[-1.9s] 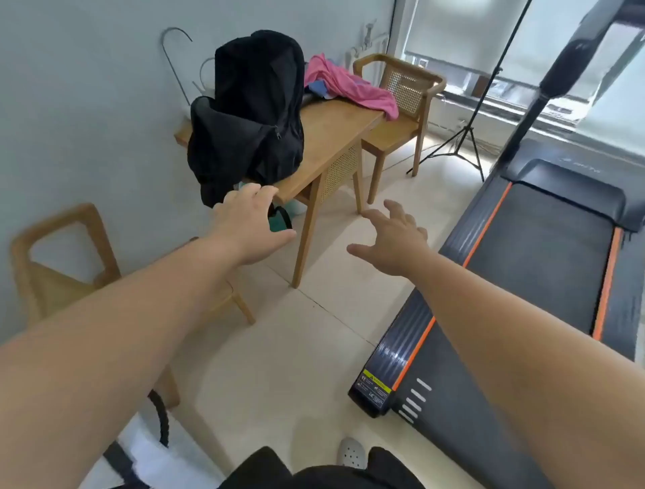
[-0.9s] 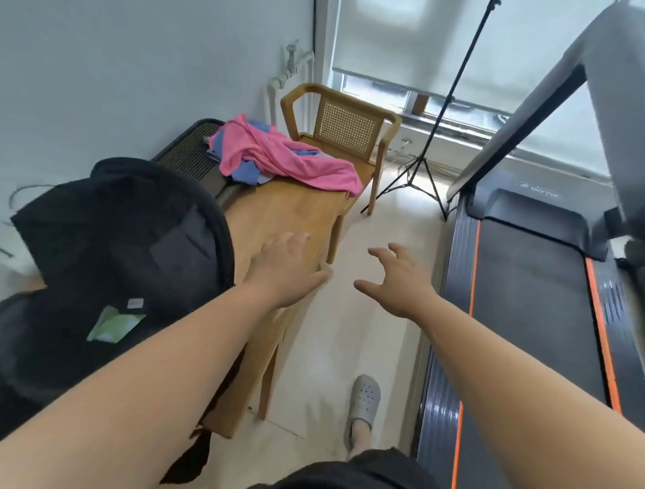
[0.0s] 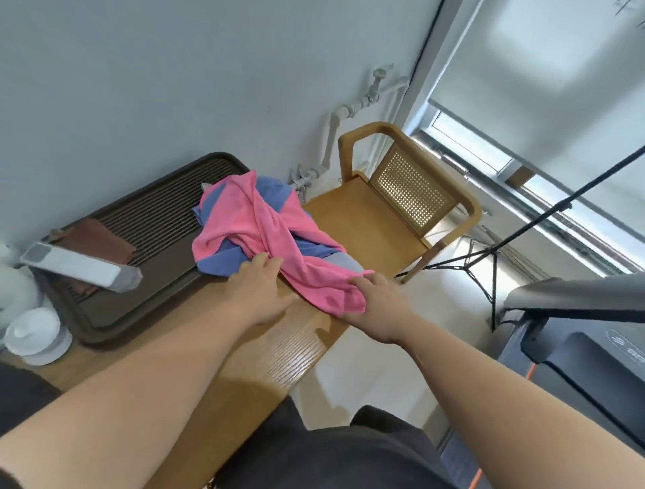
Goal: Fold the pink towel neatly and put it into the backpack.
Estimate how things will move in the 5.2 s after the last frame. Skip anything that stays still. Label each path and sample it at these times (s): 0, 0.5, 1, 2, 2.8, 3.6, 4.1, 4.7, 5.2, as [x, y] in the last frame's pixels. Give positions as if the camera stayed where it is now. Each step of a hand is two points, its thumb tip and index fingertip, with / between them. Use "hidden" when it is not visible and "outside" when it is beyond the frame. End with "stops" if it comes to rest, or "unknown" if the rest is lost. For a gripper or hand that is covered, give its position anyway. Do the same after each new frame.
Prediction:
pink towel: [280, 245] [278, 252] [297, 261] [268, 339] [271, 312] [262, 304] [254, 310] [256, 312] [269, 283]
left hand: [297, 295]/[278, 260] [291, 252]/[277, 252] [299, 232]/[299, 242] [218, 352]/[228, 342] [198, 292]/[185, 306] [226, 378]/[194, 374] [201, 426]/[161, 407] [193, 428]/[197, 434] [223, 363]/[229, 356]
right hand: [337, 311]/[347, 281] [327, 281]/[322, 265] [307, 233]/[277, 219] [322, 285]/[324, 288] [297, 219]/[307, 224] [291, 352]/[269, 329] [294, 362]/[269, 336] [271, 380]/[253, 356] [172, 338]/[204, 331]

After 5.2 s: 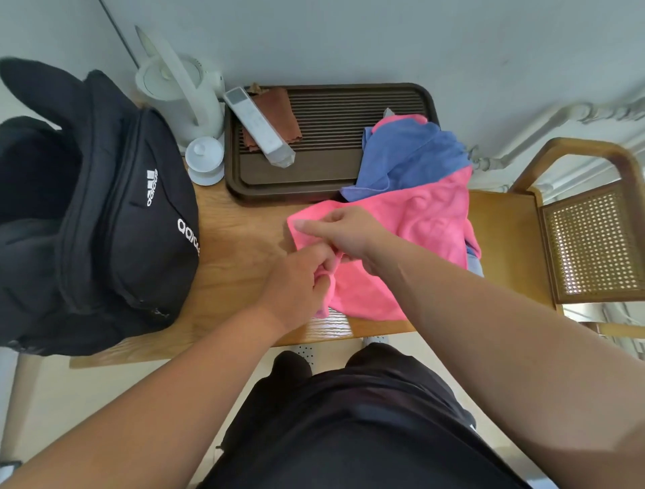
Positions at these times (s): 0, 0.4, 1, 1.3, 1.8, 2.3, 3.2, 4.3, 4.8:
pink towel: [393, 237] [390, 247] [368, 257] [366, 251] [379, 255] [395, 257] [342, 268] [316, 273] [310, 276]
left hand: [318, 275]/[328, 274] [320, 290]/[316, 277] [258, 300]/[249, 304] [241, 308]/[233, 313] [356, 307]/[348, 304] [403, 286]/[390, 290] [273, 311]/[265, 323] [353, 330]/[329, 281] [346, 354]/[331, 316]
right hand: [296, 225]/[320, 238] [327, 234]/[339, 228] [289, 217]/[297, 210] [301, 226]/[294, 226] [356, 193]/[349, 195] [399, 206]/[400, 182] [300, 295]/[286, 248] [377, 327]/[371, 259] [336, 276]/[330, 244]

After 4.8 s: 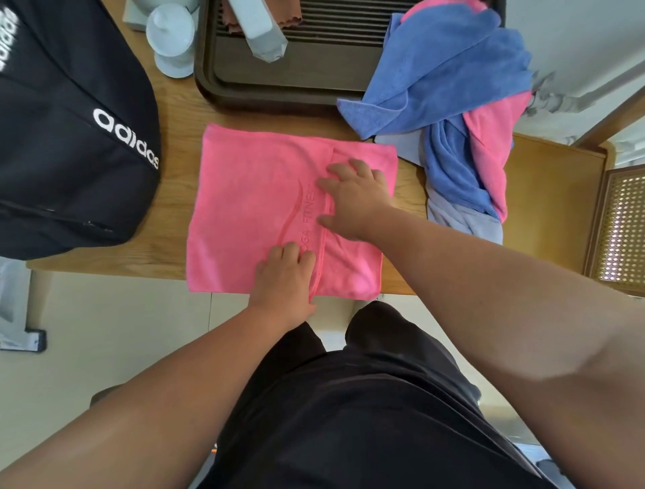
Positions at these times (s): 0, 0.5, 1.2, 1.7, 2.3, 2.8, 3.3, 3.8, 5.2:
pink towel: [287, 212] [287, 211] [287, 211] [313, 210] [325, 210] [311, 218] [291, 221] [297, 225] [316, 200]
left hand: [315, 305]/[306, 262] [303, 313]/[299, 276] [290, 273]/[275, 277] [371, 278]/[362, 283] [395, 296]/[368, 289] [324, 268]/[294, 194] [293, 265]/[273, 190] [282, 202]/[267, 158] [245, 119]/[253, 122]
right hand: [317, 217]/[318, 177] [325, 207]/[319, 168] [330, 195]/[324, 161] [372, 224]/[386, 182] [385, 221]/[403, 179] [341, 253]/[343, 191] [327, 230]/[334, 175] [332, 199]/[328, 155] [404, 134]/[396, 129]

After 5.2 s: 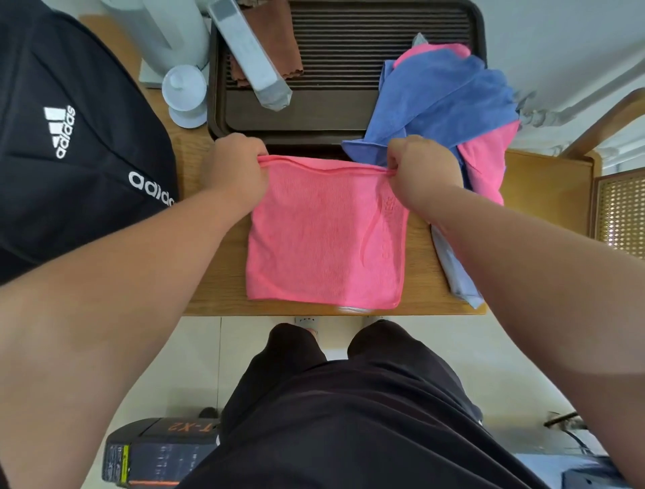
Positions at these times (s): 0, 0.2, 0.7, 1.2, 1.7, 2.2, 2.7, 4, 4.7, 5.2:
pink towel: [328, 232] [325, 250] [321, 266] [323, 267] [323, 263] [327, 232] [322, 231] [374, 230] [372, 222] [341, 244]
left hand: [258, 164]/[266, 166] [254, 201]/[259, 201] [239, 283]/[241, 284] [253, 299]/[255, 293] [313, 266]/[292, 223] [317, 239]/[295, 196] [268, 230]/[258, 226] [400, 222]/[393, 204] [398, 251]/[369, 203] [330, 251]/[301, 208]
right hand: [405, 167]/[398, 163] [397, 209]/[393, 209] [394, 281]/[390, 280] [368, 316]/[377, 296] [326, 261]/[351, 225] [328, 230]/[353, 190] [308, 242]/[332, 202] [408, 226]/[398, 208] [392, 245]/[376, 213] [352, 284]/[355, 252]

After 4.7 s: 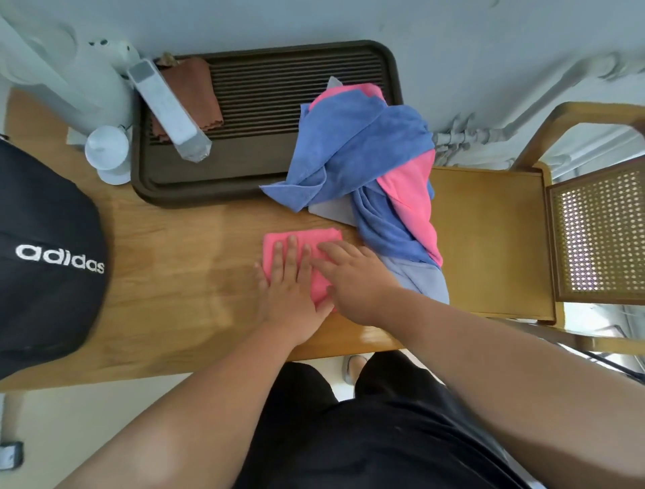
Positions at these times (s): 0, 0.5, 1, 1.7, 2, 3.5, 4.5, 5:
pink towel: [304, 262] [275, 287] [249, 306] [255, 288] [252, 262] [261, 285] [173, 165] outside
left hand: [334, 289]/[303, 242] [265, 296]/[232, 254] [241, 324]/[218, 258] [224, 276]/[231, 266] [220, 257]/[226, 239] [247, 272]/[230, 237] [162, 200]/[141, 158] outside
right hand: [326, 284]/[308, 252] [286, 330]/[293, 294] [264, 298]/[258, 245] [284, 264]/[275, 254] [269, 280]/[270, 239] [266, 279]/[279, 238] [185, 148]/[204, 25] outside

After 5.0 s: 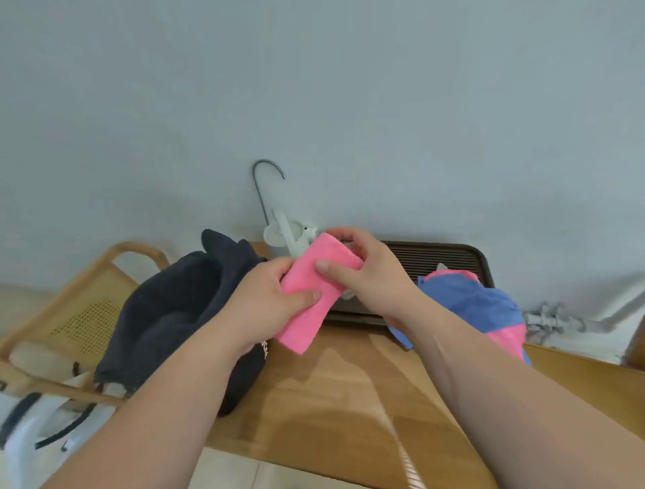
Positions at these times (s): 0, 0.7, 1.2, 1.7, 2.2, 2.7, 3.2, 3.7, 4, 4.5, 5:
pink towel: [314, 290] [143, 306] [178, 344] [143, 316] [141, 309] [213, 317] [216, 306] [224, 303] [224, 301] [224, 303] [200, 295]
black Adidas backpack: [181, 318] [240, 326] [227, 325] [238, 331] [258, 341] [264, 345] [264, 350] [266, 351] [265, 351] [266, 351] [262, 338]
left hand: [322, 290]/[316, 273] [143, 304]/[134, 299] [175, 358]/[162, 353] [142, 315]/[126, 316] [135, 308]/[132, 293] [189, 322]/[209, 307] [216, 337]/[236, 304] [225, 333]/[246, 293] [230, 306]/[247, 292] [230, 335]/[242, 304] [198, 309]/[215, 297]
right hand: [318, 261]/[327, 234] [229, 315]/[236, 255] [175, 359]/[199, 277] [161, 343]/[198, 274] [164, 349]/[220, 287] [178, 351]/[207, 273] [185, 348]/[217, 272] [191, 345]/[223, 273] [192, 345]/[221, 272] [193, 342]/[227, 276] [189, 308]/[217, 285]

